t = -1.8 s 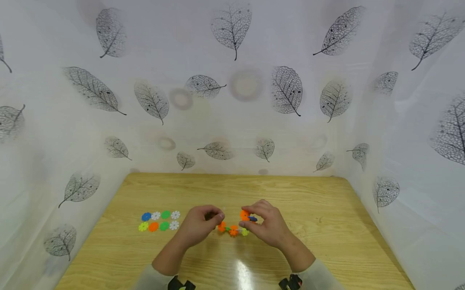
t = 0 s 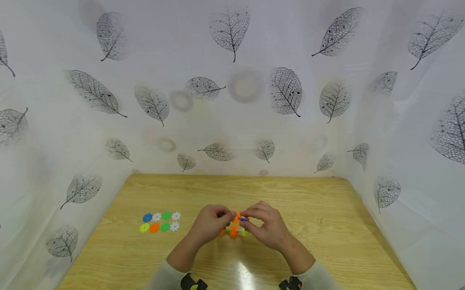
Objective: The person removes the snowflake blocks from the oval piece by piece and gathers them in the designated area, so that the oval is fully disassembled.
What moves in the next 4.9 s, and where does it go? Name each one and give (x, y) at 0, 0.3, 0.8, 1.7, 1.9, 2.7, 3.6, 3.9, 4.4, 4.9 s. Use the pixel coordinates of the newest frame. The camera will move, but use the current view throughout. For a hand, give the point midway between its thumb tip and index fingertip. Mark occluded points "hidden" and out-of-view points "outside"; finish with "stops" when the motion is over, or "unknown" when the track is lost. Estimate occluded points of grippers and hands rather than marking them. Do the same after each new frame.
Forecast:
orange snowflake block: (237, 217) (235, 217) (235, 218) (212, 206) (208, 208) (189, 220) (174, 237) stops
left hand: (235, 219) (233, 219) (232, 220) (209, 208) (205, 209) (186, 220) (170, 236) stops
right hand: (240, 222) (240, 223) (240, 223) (250, 221) stops

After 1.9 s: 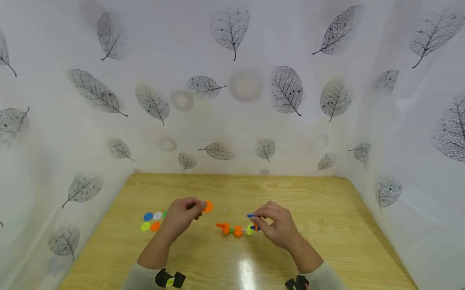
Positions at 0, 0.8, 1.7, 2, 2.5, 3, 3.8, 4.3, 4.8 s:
orange snowflake block: (209, 207) (189, 219) (175, 236) stops
blue snowflake block: (251, 216) (250, 216) (249, 216) (249, 215) (250, 216) (250, 216) (247, 217) (243, 218) (241, 220)
orange snowflake block: (256, 226) (255, 226) (255, 227) (254, 227) (255, 227) (254, 227) (252, 227) (249, 228) (246, 228)
left hand: (205, 208) (187, 219) (171, 235) (169, 237) (168, 236) (168, 236) (200, 219) (229, 213) (238, 221)
right hand: (251, 220) (250, 219) (249, 219) (249, 219) (249, 220) (249, 220) (246, 220) (243, 221) (242, 224)

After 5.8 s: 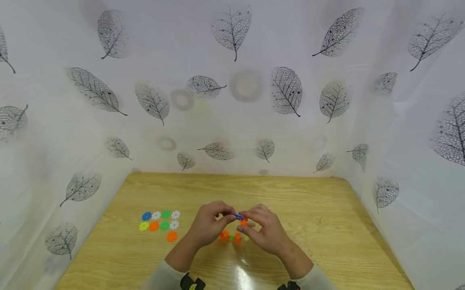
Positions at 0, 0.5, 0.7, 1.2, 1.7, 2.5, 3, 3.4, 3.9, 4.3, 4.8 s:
chain of interlocked snowflake blocks: (237, 236) (242, 237) stops
blue snowflake block: (239, 217) (226, 204) (218, 202) (198, 209) (171, 218) (160, 237) stops
left hand: (236, 219) (225, 208) (215, 205) (194, 208) (167, 217) (158, 235) (156, 233) (158, 228) (181, 224) (202, 222) (230, 222)
right hand: (237, 224) (241, 222) (245, 221) (247, 221) (246, 221) (246, 221) (246, 221) (246, 221) (245, 221) (244, 221) (241, 224)

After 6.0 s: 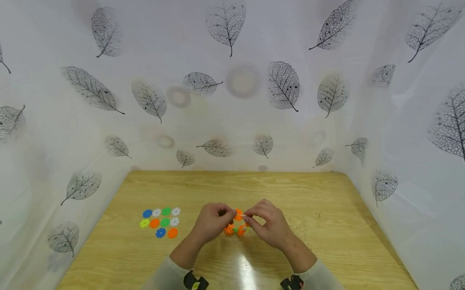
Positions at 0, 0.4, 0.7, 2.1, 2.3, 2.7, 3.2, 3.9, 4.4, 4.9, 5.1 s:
orange snowflake block: (238, 214) (237, 215) (236, 216) (174, 211) (166, 213) (152, 226) (150, 233) stops
left hand: (235, 218) (234, 218) (231, 217) (170, 210) (162, 211) (147, 226) (144, 234) (144, 232) (165, 222) (199, 216) (213, 215)
right hand: (244, 219) (243, 220) (242, 221) (252, 215) (251, 215) (251, 215) (251, 216) (252, 215) (251, 216) (248, 216) (246, 217)

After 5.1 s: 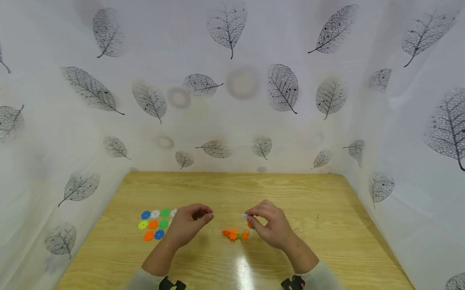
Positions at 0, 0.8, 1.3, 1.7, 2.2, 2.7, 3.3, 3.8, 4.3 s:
white snowflake block: (245, 216) (240, 217) (239, 215) (237, 214) (236, 214) (236, 214) (208, 201) (189, 203) (165, 209)
left hand: (213, 216) (240, 220) (236, 216) (235, 214) (234, 215) (232, 216) (205, 202) (185, 204) (160, 207)
right hand: (246, 218) (241, 220) (239, 221) (237, 221) (238, 222) (237, 223) (247, 221) stops

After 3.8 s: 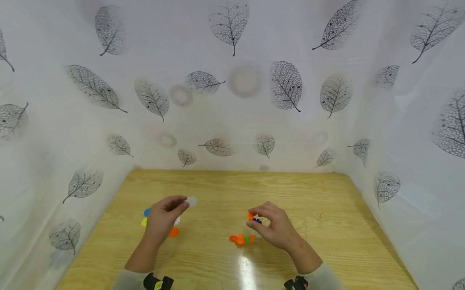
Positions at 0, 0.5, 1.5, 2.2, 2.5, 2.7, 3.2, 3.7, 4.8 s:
white snowflake block: (191, 201) (167, 207) (142, 232) stops
left hand: (187, 202) (162, 205) (138, 229) (136, 227) (137, 227) (138, 225) (163, 213) (204, 212) (243, 221)

